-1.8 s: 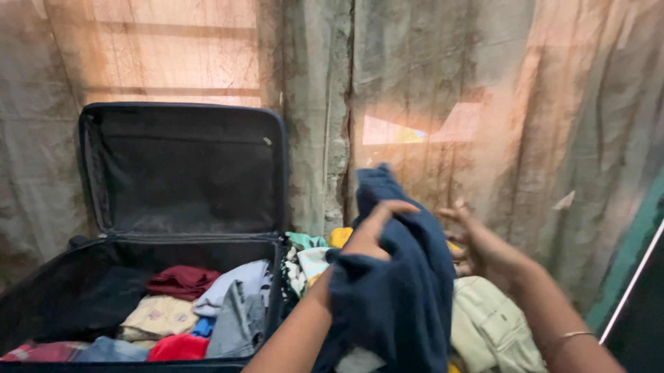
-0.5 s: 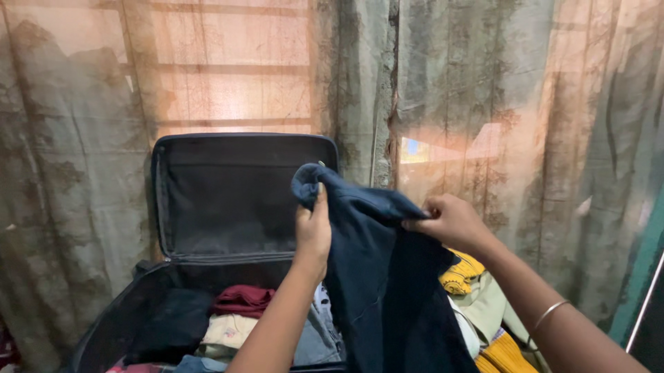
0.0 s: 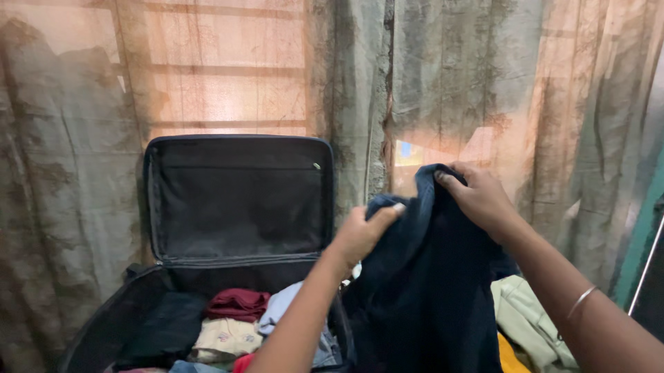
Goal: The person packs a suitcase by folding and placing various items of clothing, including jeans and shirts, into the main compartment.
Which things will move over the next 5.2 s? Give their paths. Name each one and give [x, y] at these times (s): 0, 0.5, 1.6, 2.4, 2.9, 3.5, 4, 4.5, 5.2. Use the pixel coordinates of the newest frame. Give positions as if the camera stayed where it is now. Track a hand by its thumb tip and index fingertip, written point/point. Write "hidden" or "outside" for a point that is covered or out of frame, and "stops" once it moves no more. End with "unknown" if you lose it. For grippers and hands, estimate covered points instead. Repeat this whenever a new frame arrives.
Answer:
navy blue trousers: [427, 285] [480, 312] [467, 291] [439, 314] [407, 242] [389, 270] [390, 236] [393, 262] [410, 301]
left hand: [392, 207]/[401, 215] [466, 186]/[454, 180] [414, 251]/[426, 249] [412, 204]/[432, 225] [375, 157]/[363, 159] [375, 185]/[325, 193] [311, 177]/[267, 192] [304, 207]/[267, 221] [391, 275]/[364, 234]
right hand: [440, 176]/[441, 171] [453, 238]/[449, 208] [474, 184]/[473, 180] [425, 225]/[419, 209] [477, 201]/[479, 186] [375, 237]/[400, 231] [449, 203]/[457, 207] [483, 197]/[488, 192] [418, 208]/[405, 197]

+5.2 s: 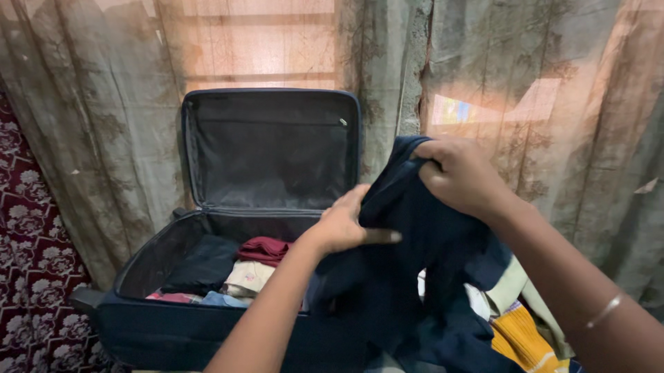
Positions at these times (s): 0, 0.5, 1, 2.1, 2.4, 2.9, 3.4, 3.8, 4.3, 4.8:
navy blue trousers: [410, 264] [416, 308] [340, 289] [319, 286] [318, 282] [333, 279] [348, 255] [379, 235] [402, 242] [411, 291]
left hand: [394, 237]/[375, 195] [397, 250]/[384, 241] [326, 202]/[333, 202] [294, 197]/[312, 208] [301, 191]/[319, 204] [293, 175]/[300, 175] [344, 161]/[347, 158] [327, 140]/[327, 145] [325, 143]/[324, 152] [364, 205]/[359, 201]
right hand: [427, 170]/[415, 157] [456, 166]/[451, 159] [359, 235]/[357, 253] [353, 250]/[363, 237] [335, 261]/[340, 235] [361, 238]/[357, 233] [380, 232]/[394, 222] [474, 213]/[480, 203] [553, 231]/[545, 220] [538, 303]/[531, 310]

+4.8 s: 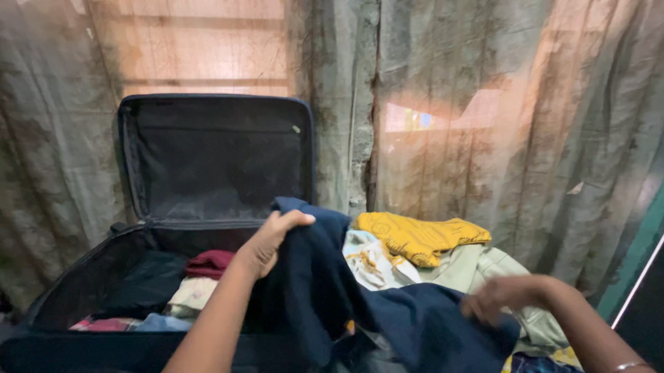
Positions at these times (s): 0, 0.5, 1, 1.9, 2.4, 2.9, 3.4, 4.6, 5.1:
navy blue trousers: [358, 300] [336, 297] [350, 299] [372, 306] [343, 306] [321, 299] [304, 328] [334, 326] [300, 318]
left hand: [308, 215]/[306, 210] [307, 261]/[313, 255] [331, 223]/[342, 228] [357, 232]/[366, 241] [334, 211]/[346, 223] [271, 222]/[277, 226] [273, 235]/[277, 254] [262, 229]/[248, 252] [268, 207]/[252, 206]
right hand: [480, 301]/[474, 308] [330, 261]/[324, 240] [383, 295]/[369, 286] [414, 306]/[407, 292] [352, 270]/[346, 255] [353, 299]/[358, 302] [301, 301]/[287, 278] [367, 293]/[366, 265] [296, 337]/[285, 272]

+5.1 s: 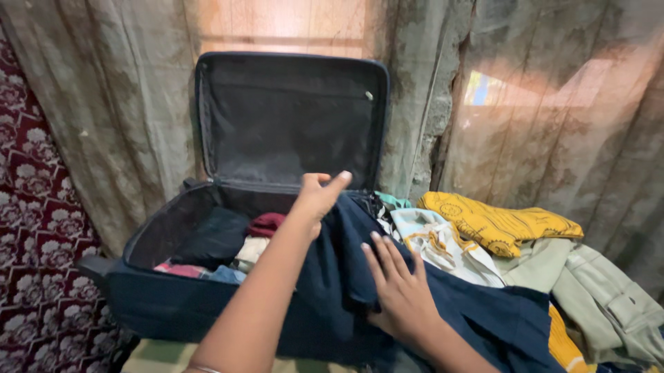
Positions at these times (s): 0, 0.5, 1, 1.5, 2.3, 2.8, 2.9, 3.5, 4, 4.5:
navy blue trousers: [379, 295] [406, 264] [373, 232] [361, 229] [383, 241] [435, 222] [445, 232] [465, 252] [429, 237] [431, 224]
left hand: [351, 178]/[330, 176] [333, 205]/[330, 189] [372, 124]/[374, 124] [367, 135]/[367, 126] [374, 139]/[360, 140] [458, 137]/[401, 121] [491, 164]/[447, 134] [403, 163]/[404, 193] [395, 144]/[392, 133] [379, 138]/[368, 131]
right hand: [373, 313]/[367, 247] [439, 227]/[431, 215] [404, 229]/[409, 211] [360, 252]/[364, 228] [422, 227]/[413, 232] [405, 283]/[398, 267] [416, 273]/[406, 259] [468, 181]/[448, 167] [540, 170]/[500, 151] [493, 161]/[511, 142]

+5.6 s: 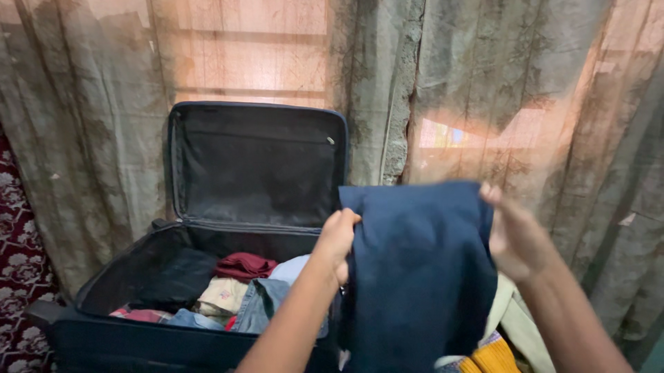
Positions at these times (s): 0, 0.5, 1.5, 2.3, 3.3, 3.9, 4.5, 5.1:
navy blue trousers: [415, 275] [416, 280] [439, 291] [382, 242] [421, 283] [330, 245] [250, 249] [176, 314]
left hand: [358, 222]/[366, 220] [375, 249]/[370, 237] [373, 242]/[361, 232] [334, 221]/[375, 212] [341, 224]/[393, 214] [297, 215]/[331, 221] [194, 211]/[234, 219] [161, 287]/[148, 298]
right hand: [479, 197]/[465, 194] [438, 203]/[476, 182] [452, 228]/[460, 210] [409, 222]/[417, 216] [429, 203]/[432, 209] [372, 194]/[361, 205] [297, 255]/[294, 248] [215, 313]/[237, 289]

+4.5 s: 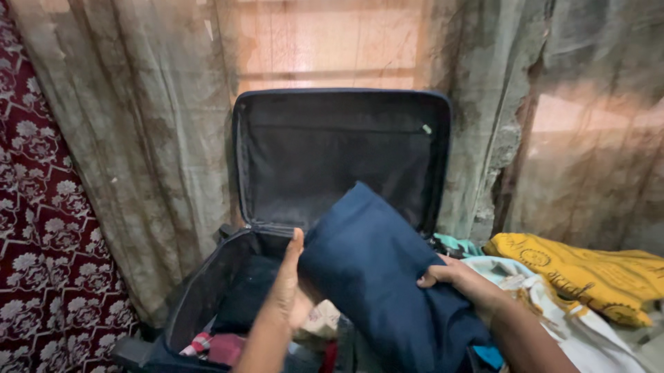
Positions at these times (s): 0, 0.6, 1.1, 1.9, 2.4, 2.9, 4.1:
navy blue trousers: [384, 285] [265, 336] [255, 335] [258, 339] stops
white shirt with yellow trim: [550, 316] [550, 316] [550, 316] [550, 316] [550, 316] [537, 341] [542, 321]
left hand: [296, 229]/[336, 233] [239, 298]/[225, 307] [234, 309]/[225, 290] [285, 282]/[282, 279] [400, 253]/[410, 257] [551, 329]/[539, 316] [585, 283]/[614, 294]
right hand: [422, 280]/[406, 266] [306, 334]/[322, 302] [299, 337]/[296, 303] [318, 295]/[315, 295] [478, 247]/[461, 245] [630, 310]/[613, 308] [639, 266]/[612, 260]

